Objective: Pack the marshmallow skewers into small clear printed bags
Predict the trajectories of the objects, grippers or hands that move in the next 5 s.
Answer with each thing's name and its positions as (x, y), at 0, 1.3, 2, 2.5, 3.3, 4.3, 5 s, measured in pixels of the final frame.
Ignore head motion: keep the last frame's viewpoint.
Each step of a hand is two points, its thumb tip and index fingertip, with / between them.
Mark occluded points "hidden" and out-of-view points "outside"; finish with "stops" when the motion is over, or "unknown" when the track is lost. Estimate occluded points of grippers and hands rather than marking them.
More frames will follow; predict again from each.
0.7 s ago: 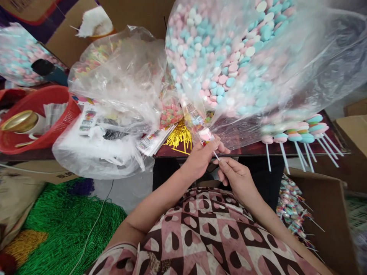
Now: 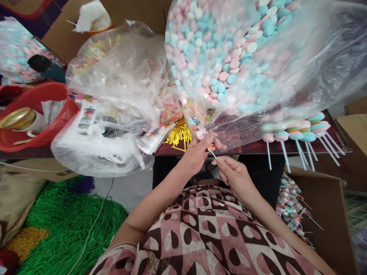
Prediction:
pastel marshmallow skewer: (204, 137) (207, 131) (205, 132) (208, 133) (210, 133) (213, 132) (214, 132)
small clear printed bag: (200, 130) (203, 125) (204, 127) (208, 128) (211, 128) (213, 128) (214, 129)
left hand: (215, 135)/(216, 137) (205, 127)/(212, 129) (214, 143)/(215, 144) (216, 147)/(213, 150) (215, 142)/(212, 148) (215, 145)/(217, 138) (216, 147)/(218, 135)
right hand: (217, 158)/(213, 164) (220, 156)/(214, 156) (227, 142)/(220, 139) (216, 141)/(213, 141) (217, 146)/(215, 150) (218, 145)/(216, 148) (220, 145)/(216, 142)

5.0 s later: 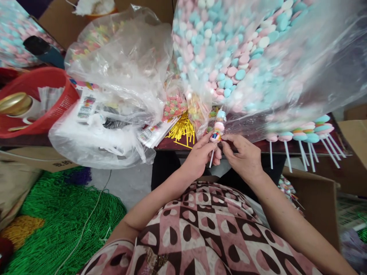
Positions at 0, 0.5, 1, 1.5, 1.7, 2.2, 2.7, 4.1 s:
pastel marshmallow skewer: (218, 128) (220, 128) (220, 128) (222, 129) (222, 126) (218, 116) (221, 121) (224, 127)
small clear printed bag: (219, 125) (221, 125) (221, 125) (222, 126) (222, 124) (219, 114) (221, 116) (223, 124)
left hand: (220, 143)/(222, 131) (224, 143)/(225, 131) (224, 142)/(225, 129) (225, 143)/(214, 128) (223, 144)/(216, 127) (217, 134)/(210, 130) (222, 134)/(223, 131) (225, 145)/(222, 143)
right hand: (224, 142)/(220, 138) (224, 141)/(221, 138) (226, 141)/(221, 140) (228, 143)/(226, 150) (223, 145)/(221, 151) (215, 152)/(218, 137) (220, 141)/(221, 131) (226, 139)/(227, 147)

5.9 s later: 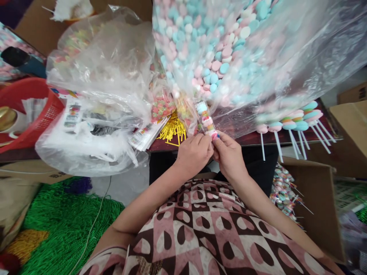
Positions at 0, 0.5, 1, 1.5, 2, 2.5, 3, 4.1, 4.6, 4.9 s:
pastel marshmallow skewer: (207, 122) (203, 129) (199, 134) (203, 126) (223, 110) (229, 116) (209, 125) (203, 128) (213, 133) (196, 127)
small clear printed bag: (206, 119) (200, 126) (196, 130) (202, 120) (225, 106) (229, 111) (204, 119) (203, 122) (217, 129) (197, 123)
left hand: (208, 142)/(208, 148) (207, 126)/(210, 124) (206, 126)/(204, 130) (212, 120)/(207, 122) (239, 121)/(231, 119) (230, 133)/(225, 137) (219, 147)/(210, 157) (218, 145)/(217, 155) (210, 148)/(210, 147) (199, 152)/(201, 152)
right hand: (213, 135)/(211, 137) (211, 143)/(208, 149) (216, 143)/(210, 145) (213, 151)/(206, 150) (230, 143)/(223, 152) (233, 144)/(225, 149) (223, 147)/(219, 156) (228, 138)/(220, 137) (199, 134)/(203, 135) (190, 128)/(191, 125)

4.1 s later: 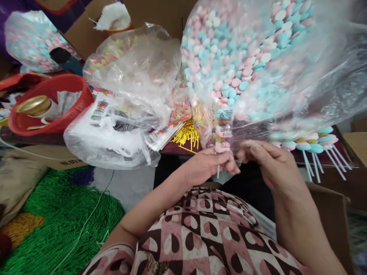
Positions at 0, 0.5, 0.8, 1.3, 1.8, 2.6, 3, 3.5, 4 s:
pastel marshmallow skewer: (222, 136) (229, 142) (214, 134) (222, 136) (224, 138) (225, 137) (227, 142) (224, 136) (221, 134)
small clear printed bag: (223, 131) (233, 139) (216, 131) (225, 134) (227, 135) (228, 134) (229, 138) (226, 134) (223, 130)
left hand: (237, 154)/(233, 163) (223, 156)/(223, 156) (214, 158)/(215, 159) (210, 149)/(210, 145) (208, 144)/(211, 145) (219, 150)/(219, 147) (220, 151)/(222, 168) (222, 151)/(217, 161) (220, 150)/(212, 160)
right hand: (245, 149)/(236, 147) (216, 141)/(220, 143) (210, 135)/(210, 132) (223, 126)/(222, 129) (224, 128)/(226, 130) (215, 134)/(220, 131) (217, 133)/(211, 134) (214, 135)/(206, 132) (216, 135)/(217, 133)

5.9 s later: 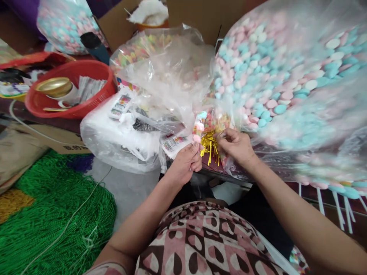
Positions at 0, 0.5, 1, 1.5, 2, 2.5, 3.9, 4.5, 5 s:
pastel marshmallow skewer: (198, 130) (212, 129) (216, 130) (225, 134) (250, 162) (239, 140) (239, 140) (241, 137) (277, 152)
small clear printed bag: (199, 127) (214, 125) (219, 126) (228, 130) (256, 159) (242, 137) (241, 138) (242, 134) (283, 156)
gold twist tie: (214, 138) (208, 146) (212, 145) (221, 148) (236, 174) (229, 154) (229, 149) (233, 151) (221, 151)
left hand: (202, 140)/(202, 149) (211, 147)/(208, 149) (215, 142)/(211, 152) (223, 144)/(218, 158) (239, 171)/(228, 185) (231, 149)/(225, 162) (233, 150)/(228, 158) (233, 156)/(230, 162) (249, 143)/(246, 127)
right hand: (218, 139)/(219, 140) (213, 145)/(213, 148) (216, 148)/(214, 148) (223, 147)/(221, 151) (237, 174)/(230, 169) (234, 154)/(233, 160) (237, 157)/(229, 145) (238, 152)/(238, 159) (256, 148)/(257, 150)

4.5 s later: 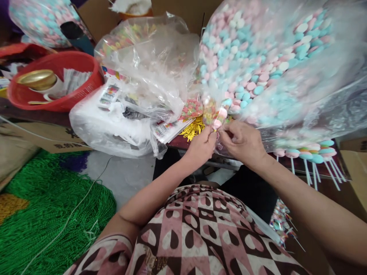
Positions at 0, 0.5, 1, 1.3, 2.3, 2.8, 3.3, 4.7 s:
pastel marshmallow skewer: (221, 115) (249, 123) (224, 115) (228, 120) (298, 214) hidden hidden hidden
small clear printed bag: (222, 113) (254, 125) (223, 112) (226, 120) (301, 218) hidden hidden hidden
gold twist tie: (216, 130) (201, 125) hidden hidden hidden hidden hidden hidden
small clear printed bag: hidden hidden hidden hidden hidden hidden (169, 126) (237, 151)
left hand: (216, 134)/(214, 140) (221, 112)/(221, 101) (209, 105)/(235, 134) (227, 123)/(224, 156) (202, 132)/(208, 126) (176, 122)/(169, 123) (167, 121)/(167, 122) (234, 145)/(222, 151)
right hand: (220, 129)/(221, 136) (233, 121)/(234, 125) (237, 123)/(233, 129) (236, 125)/(233, 130) (296, 197)/(292, 204) (293, 206)/(287, 203) (270, 182)/(261, 175) (248, 144)/(245, 151)

